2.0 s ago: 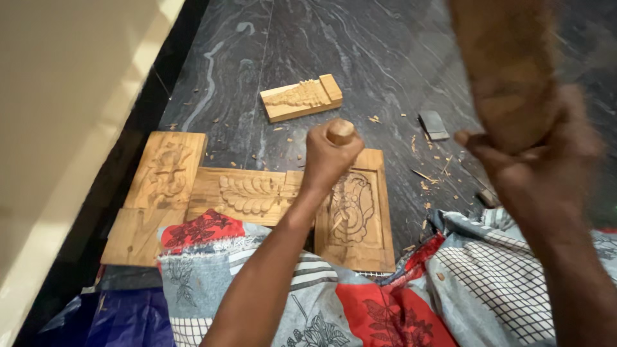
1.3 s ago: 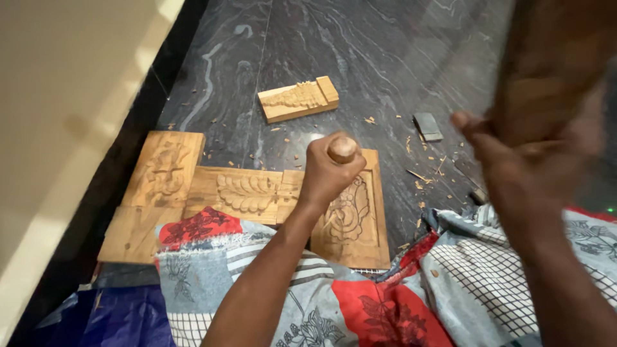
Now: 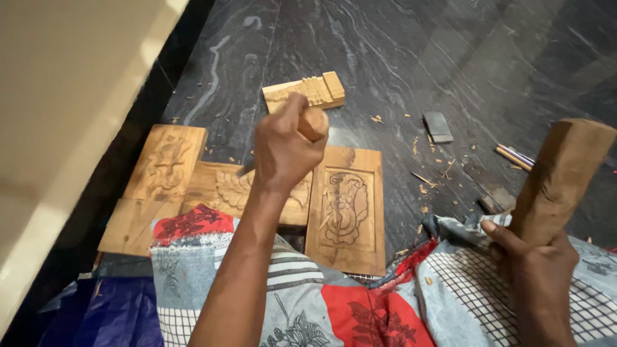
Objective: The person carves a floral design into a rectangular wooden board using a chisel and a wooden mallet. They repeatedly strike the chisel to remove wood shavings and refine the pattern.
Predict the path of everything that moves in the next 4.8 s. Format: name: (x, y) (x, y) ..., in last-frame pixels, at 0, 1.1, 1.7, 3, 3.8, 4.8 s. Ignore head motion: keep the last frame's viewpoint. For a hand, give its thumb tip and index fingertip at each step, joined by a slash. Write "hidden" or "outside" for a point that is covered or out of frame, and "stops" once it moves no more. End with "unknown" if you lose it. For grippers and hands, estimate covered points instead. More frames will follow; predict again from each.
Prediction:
wooden-handled chisel: (308, 126) (464, 206) (432, 198) (435, 194) (414, 186) (440, 190)
wooden block mallet: (557, 188) (552, 191) (545, 194) (535, 187) (501, 191) (513, 193)
left hand: (329, 126)/(324, 115) (455, 215)/(464, 185) (440, 202)/(426, 189) (419, 200)/(425, 186) (412, 185)/(407, 178) (444, 192)/(433, 182)
right hand: (489, 224)/(511, 225) (490, 225)/(511, 223) (489, 229)/(507, 231) (468, 237)/(499, 232) (451, 232)/(475, 230) (460, 227)/(475, 230)

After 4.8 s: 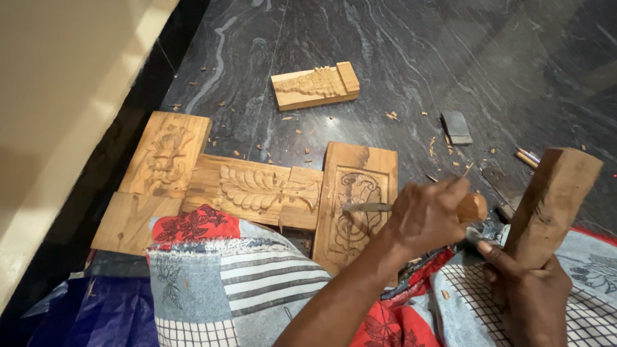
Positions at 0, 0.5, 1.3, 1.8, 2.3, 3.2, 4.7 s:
wooden-handled chisel: (467, 207) (471, 215) (448, 191) (444, 187) (428, 178) (441, 182) (433, 171)
wooden block mallet: (547, 214) (539, 217) (568, 208) (588, 213) (519, 193) (526, 194) (479, 177)
left hand: (470, 209)/(459, 198) (461, 211)/(461, 207) (444, 192)/(440, 184) (432, 192)/(435, 180) (427, 171)/(423, 167) (447, 180)/(435, 176) (432, 176)/(429, 163)
right hand: (483, 247)/(499, 250) (483, 247)/(494, 252) (502, 243)/(529, 245) (502, 219)/(520, 229) (467, 235)/(504, 220) (471, 234)/(500, 233) (478, 222)/(505, 215)

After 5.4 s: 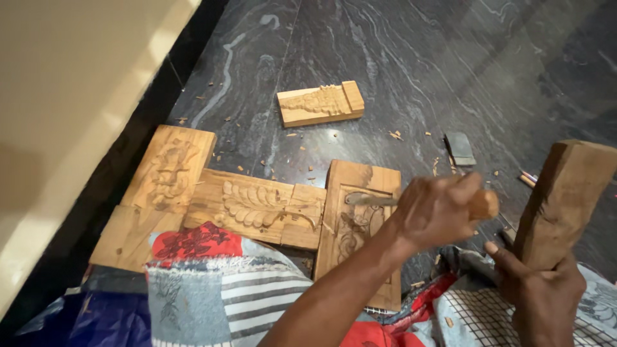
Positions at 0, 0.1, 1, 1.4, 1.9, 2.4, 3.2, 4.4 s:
wooden-handled chisel: (479, 204) (467, 206) (456, 189) (452, 189) (448, 186) (441, 180) (446, 184) (446, 177)
wooden block mallet: (563, 208) (560, 205) (546, 203) (576, 225) (492, 193) (555, 196) (552, 201) (567, 185)
left hand: (476, 199)/(470, 195) (460, 204)/(458, 196) (445, 192)/(446, 186) (447, 194)/(446, 182) (437, 191)/(442, 178) (439, 173)/(434, 176) (447, 185)/(441, 178) (446, 179)/(442, 171)
right hand: (494, 245)/(523, 244) (494, 245)/(520, 242) (484, 245)/(508, 245) (505, 237)/(531, 246) (478, 233)/(520, 225) (486, 237)/(520, 231) (488, 238)/(514, 238) (495, 234)/(509, 216)

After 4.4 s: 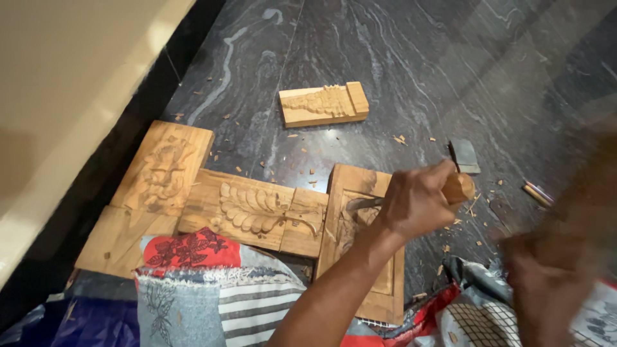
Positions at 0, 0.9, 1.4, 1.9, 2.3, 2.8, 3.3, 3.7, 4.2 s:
wooden-handled chisel: (455, 188) (488, 198) (466, 193) (469, 190) (458, 176) (464, 176) (455, 177) (483, 195) (464, 190)
wooden block mallet: (583, 202) (575, 216) (571, 214) (567, 212) (565, 211) (583, 202) (510, 188) (571, 184) (562, 183)
left hand: (455, 191)/(451, 182) (478, 197)/(478, 191) (461, 195)/(457, 183) (469, 187)/(463, 183) (454, 178)/(451, 171) (454, 179)/(455, 166) (451, 180)/(449, 172) (480, 189)/(473, 187) (458, 188)/(456, 184)
right hand: (504, 249)/(519, 232) (506, 244)/(523, 250) (500, 245)/(521, 251) (499, 245)/(522, 246) (497, 246)/(523, 249) (518, 207)/(533, 222) (479, 232)/(517, 216) (503, 223)/(534, 223) (496, 225)/(530, 221)

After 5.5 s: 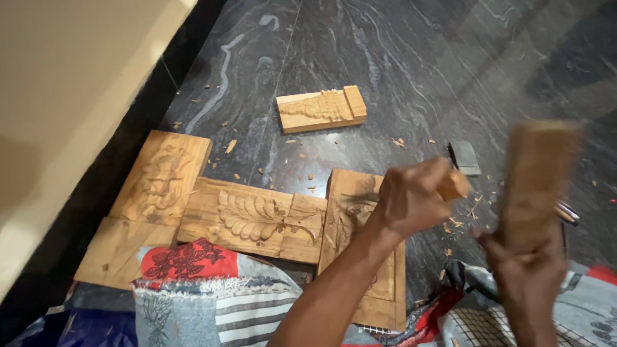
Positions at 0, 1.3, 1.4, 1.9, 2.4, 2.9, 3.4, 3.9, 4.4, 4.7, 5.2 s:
wooden-handled chisel: (450, 186) (392, 112) (368, 102) (334, 119) (339, 120) (375, 133) (324, 110) (357, 122) (382, 134) (380, 139) (340, 116)
wooden block mallet: (535, 191) (553, 190) (558, 200) (536, 220) (533, 218) outside outside outside (614, 118) (493, 83) (523, 185)
left hand: (450, 182)/(448, 178) (418, 123)/(413, 104) (403, 113)/(393, 94) (363, 108)/(354, 129) (369, 109)/(361, 131) (398, 135)/(392, 138) (351, 101)/(352, 108) (384, 120)/(376, 130) (405, 133)/(393, 141) (400, 141)/(392, 145) (369, 110)/(366, 117)
right hand: (480, 232)/(521, 218) (488, 237)/(519, 235) (492, 252)/(524, 245) (486, 266)/(513, 257) (483, 264)/(514, 251) (560, 197)/(613, 197) (523, 215)/(589, 202) (521, 231)/(589, 208) (486, 175)/(568, 135) (468, 154)/(517, 115) (475, 238)/(523, 216)

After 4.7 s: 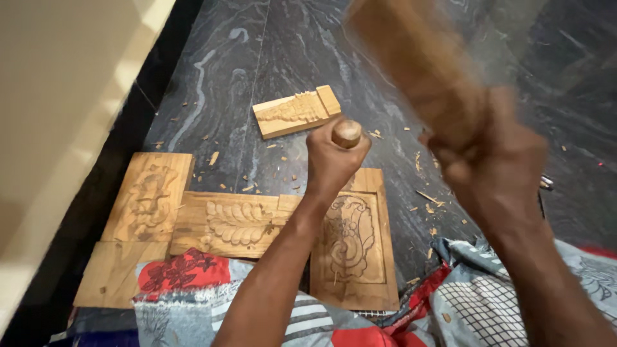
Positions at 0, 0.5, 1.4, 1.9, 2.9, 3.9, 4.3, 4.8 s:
wooden-handled chisel: (346, 134) (305, 118) (351, 144) (338, 135) (340, 161) (330, 138) (310, 185) (320, 211)
wooden block mallet: (424, 72) (474, 159) (389, 106) (585, 102) (371, 143) (504, 234) (500, 230) (497, 234)
left hand: (364, 133)/(358, 138) (330, 109)/(328, 116) (372, 142)/(362, 143) (357, 130)/(349, 139) (369, 156)/(356, 167) (366, 134)/(365, 135) (344, 179)/(337, 181) (353, 207)/(352, 208)
right hand: (416, 137)/(448, 97) (440, 212)/(478, 187) (425, 156)/(451, 129) (494, 180)/(511, 164) (428, 190)/(433, 143) (463, 276)/(467, 264) (460, 275)/(473, 269) (458, 277)/(474, 273)

